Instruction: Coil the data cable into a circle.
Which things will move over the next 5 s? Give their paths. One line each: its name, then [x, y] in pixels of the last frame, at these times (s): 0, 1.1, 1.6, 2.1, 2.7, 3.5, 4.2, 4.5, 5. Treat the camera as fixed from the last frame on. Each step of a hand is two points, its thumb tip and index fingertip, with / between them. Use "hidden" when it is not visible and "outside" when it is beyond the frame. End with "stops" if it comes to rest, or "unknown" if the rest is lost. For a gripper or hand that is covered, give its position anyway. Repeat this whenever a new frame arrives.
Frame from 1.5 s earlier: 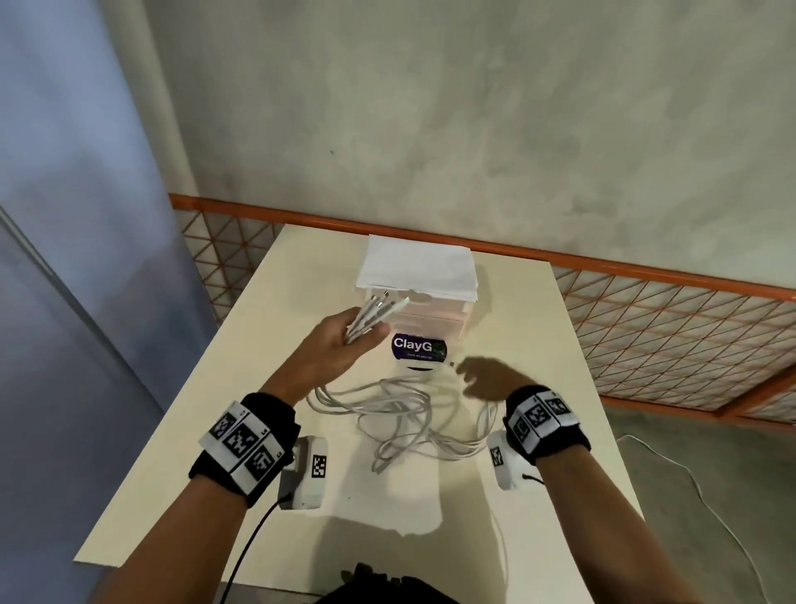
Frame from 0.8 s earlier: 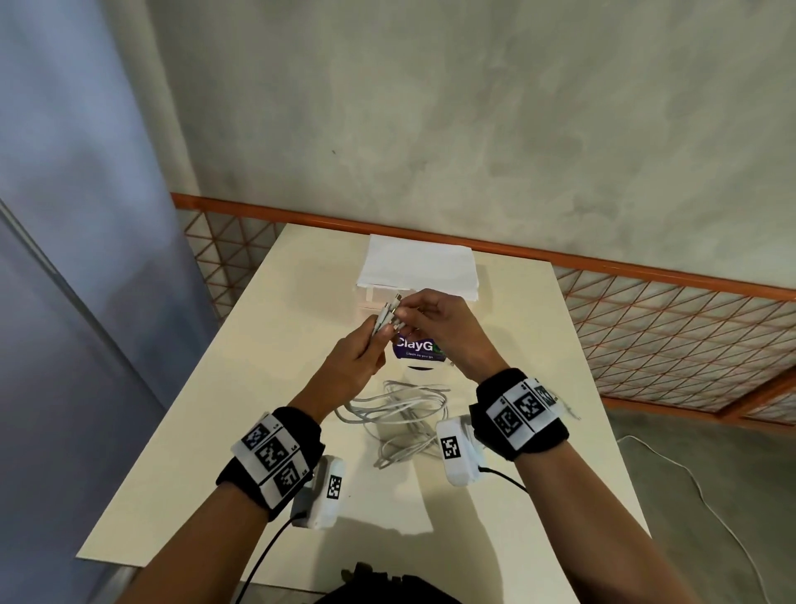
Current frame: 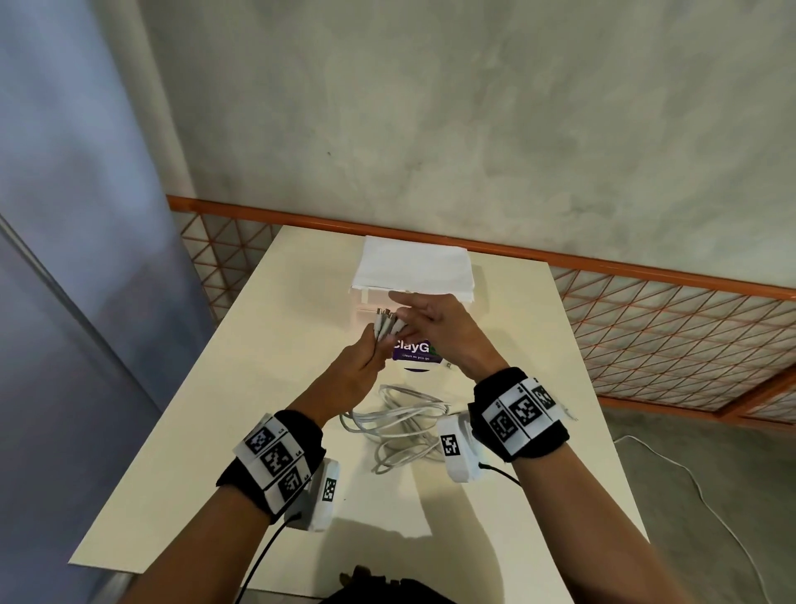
bunch of white data cables: [396, 417] [433, 412] [458, 384] [397, 331] [414, 275] [393, 388] [403, 360] [396, 361] [391, 350]
left hand: [390, 333]/[392, 343] [344, 360]/[340, 335] [358, 298]/[349, 335] [269, 251]/[289, 286] [288, 256]/[300, 296] [326, 282]/[320, 322] [340, 295]/[344, 329] [329, 299]/[338, 329] [384, 335]/[399, 330]
right hand: [400, 312]/[390, 296] [396, 333]/[406, 356] [419, 345]/[441, 359] [431, 411]/[444, 403] [501, 297]/[507, 305] [448, 376]/[458, 330] [391, 324]/[385, 342] [391, 353]/[387, 371] [400, 319]/[384, 322]

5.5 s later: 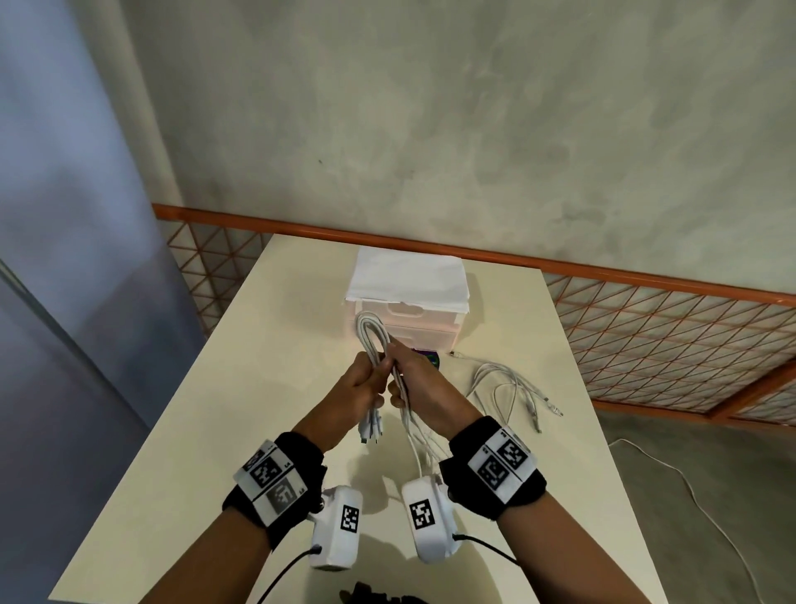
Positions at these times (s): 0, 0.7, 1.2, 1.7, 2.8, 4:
bunch of white data cables: [388, 374] [387, 405] [381, 407] [353, 356] [352, 361] [397, 395]
left hand: [390, 357]/[395, 373] [395, 373]/[415, 395] [397, 373]/[398, 404] [352, 333]/[371, 354] [357, 326]/[360, 350] [428, 376]/[410, 406]
right hand: [387, 345]/[382, 364] [395, 335]/[379, 319] [391, 336]/[387, 310] [384, 382]/[389, 394] [392, 384]/[415, 400] [402, 339]/[425, 358]

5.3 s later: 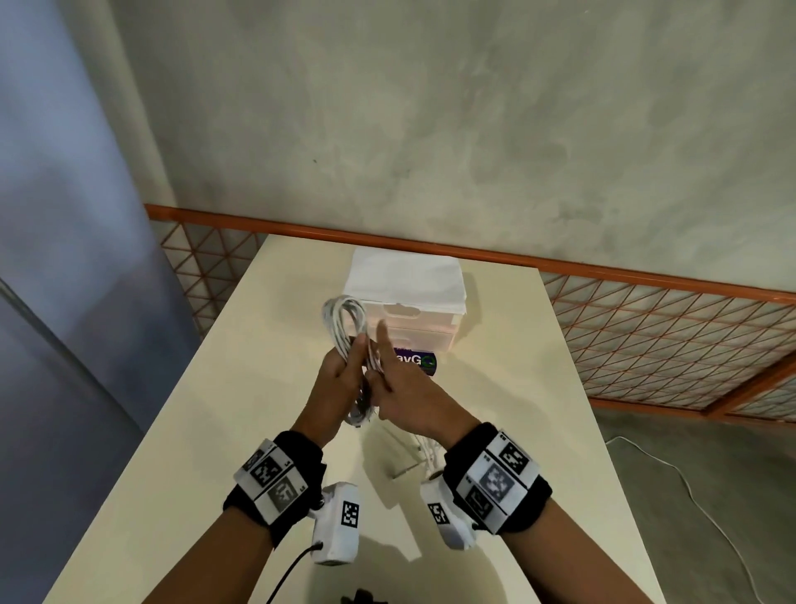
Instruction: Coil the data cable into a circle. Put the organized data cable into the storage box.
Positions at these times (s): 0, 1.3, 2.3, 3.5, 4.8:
bunch of white data cables: [356, 361] [310, 359] [372, 385] [392, 413] [390, 399]
left hand: [363, 332]/[377, 363] [297, 314]/[300, 330] [389, 363]/[395, 403] [407, 379]/[407, 417] [415, 389]/[416, 381]
right hand: [367, 377]/[379, 326] [374, 411]/[368, 406] [383, 396]/[405, 390] [404, 328]/[434, 351] [414, 327]/[381, 340]

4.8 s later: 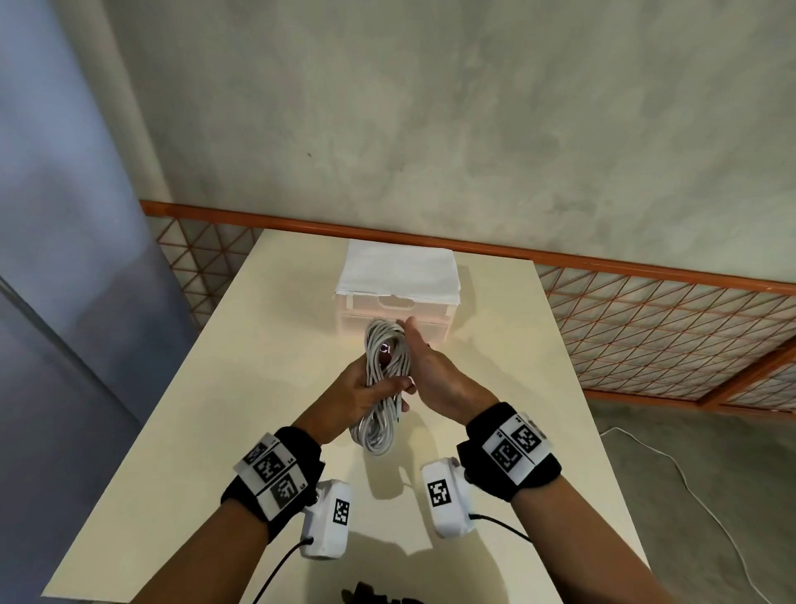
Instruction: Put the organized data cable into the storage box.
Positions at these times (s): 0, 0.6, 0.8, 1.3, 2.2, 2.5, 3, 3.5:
bunch of white data cables: [383, 386] [390, 382] [389, 381] [393, 381] [395, 380] [420, 382] [454, 374] [389, 336]
translucent pink storage box drawer: [404, 328] [404, 328] [404, 328] [404, 328] [404, 328] [404, 328] [404, 328] [389, 343]
left hand: [407, 376]/[408, 368] [409, 365]/[412, 367] [408, 363]/[413, 361] [404, 370]/[412, 336] [396, 317]/[389, 338] [399, 319]/[413, 335] [385, 319]/[394, 326] [369, 354]/[388, 365]
right hand: [406, 316]/[374, 328] [368, 398]/[361, 408] [368, 411]/[364, 417] [368, 411]/[387, 409] [378, 400]/[387, 392] [406, 396]/[417, 396] [445, 386]/[451, 383] [387, 349]/[383, 350]

